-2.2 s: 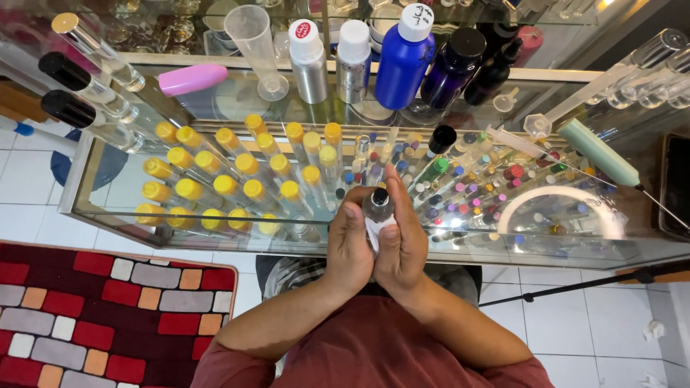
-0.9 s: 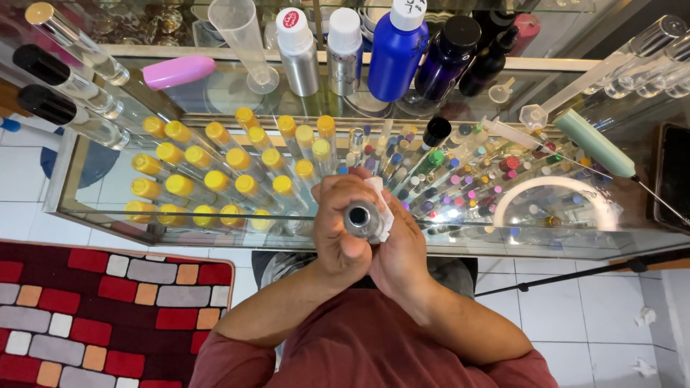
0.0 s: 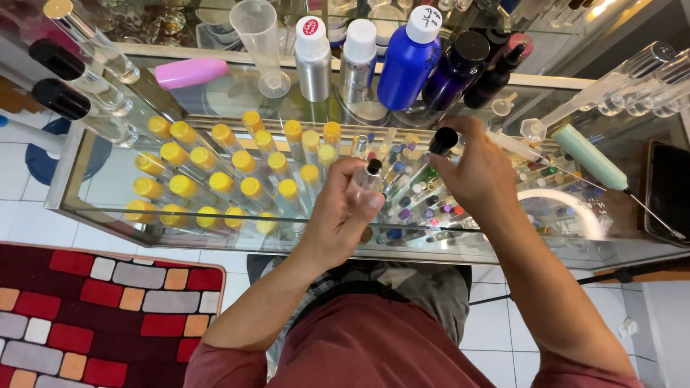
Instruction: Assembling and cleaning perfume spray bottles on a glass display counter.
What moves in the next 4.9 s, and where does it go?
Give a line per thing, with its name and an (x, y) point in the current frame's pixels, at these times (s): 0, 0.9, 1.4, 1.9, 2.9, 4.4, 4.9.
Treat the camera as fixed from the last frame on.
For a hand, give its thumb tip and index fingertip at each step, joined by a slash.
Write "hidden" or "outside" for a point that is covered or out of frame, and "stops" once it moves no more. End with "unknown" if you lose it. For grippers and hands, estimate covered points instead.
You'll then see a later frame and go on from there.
clear glass perfume spray bottle: (367, 183) (380, 203) (379, 204) (366, 197) (370, 227) (72, 181) (69, 152)
black bottle cap: (443, 141) (412, 193) (389, 179) (358, 159) (365, 196) (23, 163) (23, 134)
crumpled white tissue: hidden (449, 190) (436, 185) (387, 203) (395, 205) (344, 187) (364, 148)
left hand: (370, 197)/(368, 169) (399, 217)/(394, 177) (387, 207)/(393, 176) (347, 184)/(365, 173) (357, 232)/(372, 191) (86, 169)/(48, 155) (86, 143)/(47, 128)
right hand: (427, 158)/(453, 123) (412, 211)/(408, 174) (433, 191)/(443, 178) (378, 222)/(382, 211) (386, 211)/(395, 203) (363, 194)/(356, 182) (371, 153)/(373, 144)

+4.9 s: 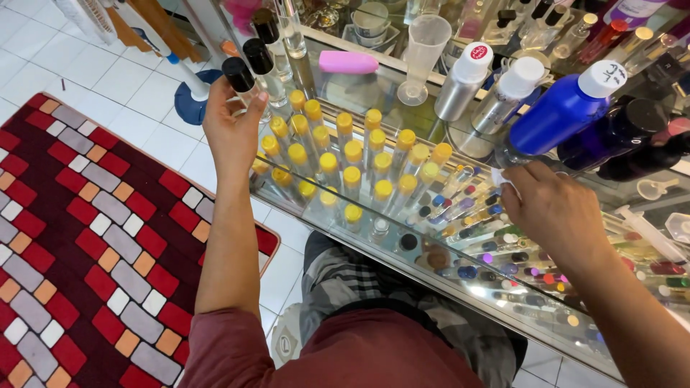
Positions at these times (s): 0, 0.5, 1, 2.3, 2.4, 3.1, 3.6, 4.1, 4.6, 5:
black bottle cap: (238, 74) (236, 87) (236, 87) (236, 87) (236, 87) (236, 87) (234, 82) (237, 73) (235, 71) (272, 89)
crumpled white tissue: (500, 178) (497, 176) (498, 181) (500, 182) (500, 181) (499, 184) (502, 183) (511, 180) (507, 180) (510, 194)
black-capped clear perfume bottle: (276, 52) (276, 52) (262, 58) (261, 52) stops
black-capped clear perfume bottle: (270, 82) (270, 82) (270, 82) (259, 90) (255, 85) (252, 85) (248, 76) stops
left hand: (265, 94)/(244, 74) (241, 29)/(206, 1) (260, 43)/(224, 21) (263, 85)/(239, 62) (256, 78)/(232, 57) (253, 69)/(222, 47) (270, 104)/(218, 67) (259, 93)/(214, 61) (264, 90)/(240, 85) (259, 107)/(191, 97)
right hand: (507, 185)/(511, 177) (506, 184)/(509, 175) (504, 189)/(508, 179) (505, 192)/(506, 178) (505, 191)/(506, 178) (503, 191)/(506, 178) (504, 192)/(507, 180) (514, 185)/(514, 174) (512, 188)/(512, 176) (525, 214)/(524, 201)

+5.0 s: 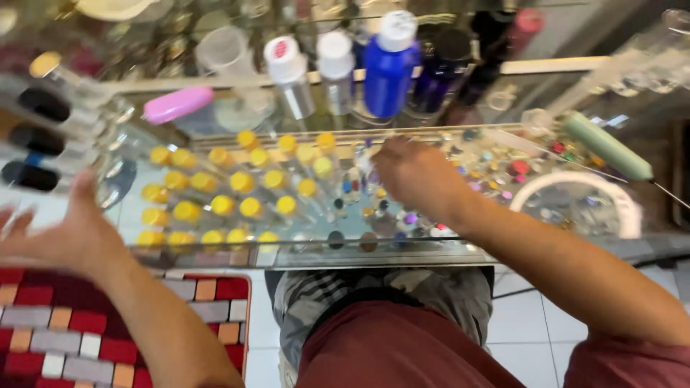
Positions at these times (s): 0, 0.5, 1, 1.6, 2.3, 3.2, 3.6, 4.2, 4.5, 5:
crumpled white tissue: (369, 164) (502, 202) (564, 190) (471, 201) (415, 201) (428, 208) (437, 203) (456, 195) (466, 190) (546, 168)
clear plastic syringe with needle: (517, 142) (517, 142) (519, 142) (401, 194) (387, 207) (389, 222) (388, 222) (389, 225) (389, 225) (379, 230)
left hand: (98, 186)/(7, 212) (403, 207)/(401, 178) (518, 155)/(534, 129) (415, 212)/(414, 191) (389, 227)/(388, 199) (393, 234)/(391, 216) stops
right hand: (388, 176)/(382, 165) (507, 202)/(510, 195) (563, 197)/(577, 192) (474, 215)/(481, 206) (426, 207)/(426, 182) (434, 202)/(480, 169) (446, 196)/(500, 163) (466, 189)/(528, 152) (474, 184)/(536, 152) (561, 170)/(619, 148)

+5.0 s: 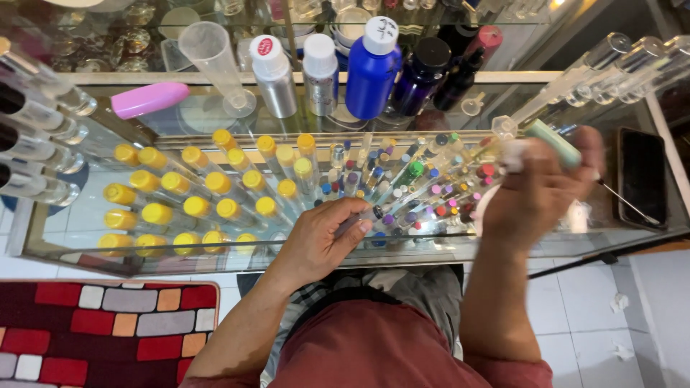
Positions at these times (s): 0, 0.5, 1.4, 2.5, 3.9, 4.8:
crumpled white tissue: (512, 154) (463, 181) (451, 180) hidden (564, 193) (497, 196)
clear plastic syringe with needle: (356, 220) (319, 182) (243, 135) hidden (246, 134) (246, 134)
mint green handheld mixer: (554, 141) (554, 141) (554, 141) (554, 141) (319, 223) (296, 324)
left hand: (370, 225)/(368, 208) (312, 198)/(318, 173) (240, 148)/(226, 124) (498, 169)/(533, 148) (322, 240)/(325, 219) (284, 331)/(301, 293)
right hand: (525, 154)/(576, 135) (466, 175)/(476, 169) (452, 178)/(461, 170) (438, 186)/(441, 176) (569, 196)/(570, 192) (505, 196)/(511, 191)

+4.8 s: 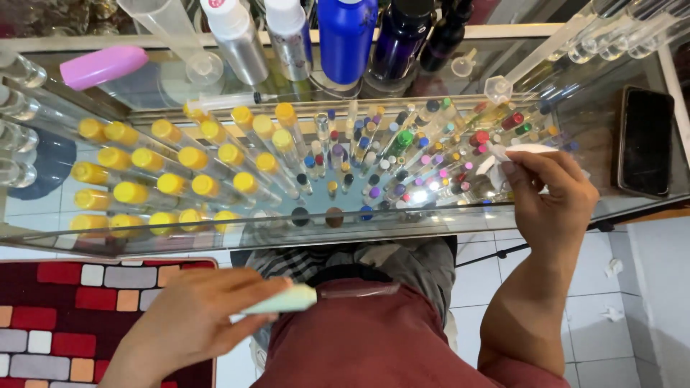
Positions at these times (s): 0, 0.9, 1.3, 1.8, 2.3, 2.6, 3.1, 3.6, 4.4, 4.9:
crumpled white tissue: (498, 160) (518, 146) (526, 139) (528, 139) (530, 132) (528, 131) (527, 132) (510, 121) (509, 130) (365, 214)
mint green handheld mixer: (280, 301) (276, 296) (313, 266) (327, 259) (329, 267) (331, 266) (335, 265) (314, 273) (311, 257) (327, 249)
left hand: (269, 308)/(285, 269) (270, 315)/(277, 265) (302, 288)/(316, 242) (289, 288)/(335, 239) (300, 291)/(334, 250) (299, 288)/(335, 248) (296, 294)/(340, 249) (287, 302)/(319, 250) (304, 281)/(317, 233) (322, 270)/(332, 229)
right hand: (506, 160)/(514, 153) (534, 144)/(541, 137) (538, 147)/(543, 138) (538, 146)/(545, 136) (539, 134)/(544, 130) (539, 133)/(544, 128) (538, 133)/(546, 127) (520, 127)/(525, 121) (515, 135)/(516, 129) (376, 221)/(363, 203)

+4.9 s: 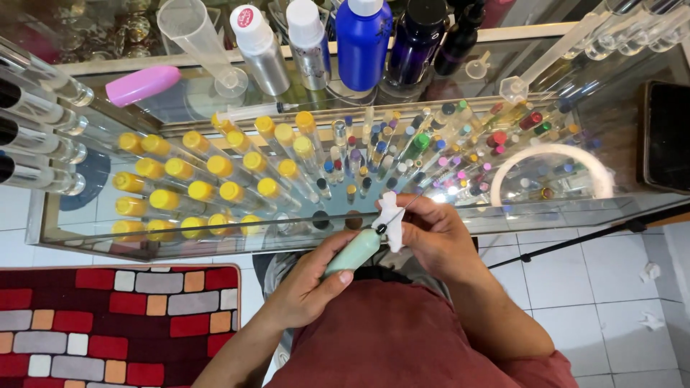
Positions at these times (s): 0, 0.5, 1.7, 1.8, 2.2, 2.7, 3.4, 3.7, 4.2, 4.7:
crumpled white tissue: (390, 219) (422, 192) (382, 244) (378, 238) (378, 259) (342, 273) (361, 252) (345, 270) (365, 242) (386, 206)
mint green handheld mixer: (354, 253) (361, 258) (353, 253) (353, 248) (348, 283) (343, 229) (358, 236) (337, 234) (343, 244) (364, 245)
left hand: (350, 273)/(358, 234) (355, 278)/(364, 243) (355, 267)/(358, 249) (364, 263)/(349, 237) (338, 259)/(367, 269) (321, 239)/(348, 223) (340, 247)/(364, 224) (320, 245)/(349, 218) (349, 259)/(351, 230) (365, 256)/(367, 226)
right hand: (400, 225)/(388, 208) (429, 202)/(422, 194) (381, 240)/(373, 231) (379, 235)/(373, 224) (383, 254)/(370, 244) (347, 269)/(344, 261) (370, 244)/(369, 242) (350, 263)/(350, 260) (367, 234)/(361, 222) (396, 211)/(391, 192)

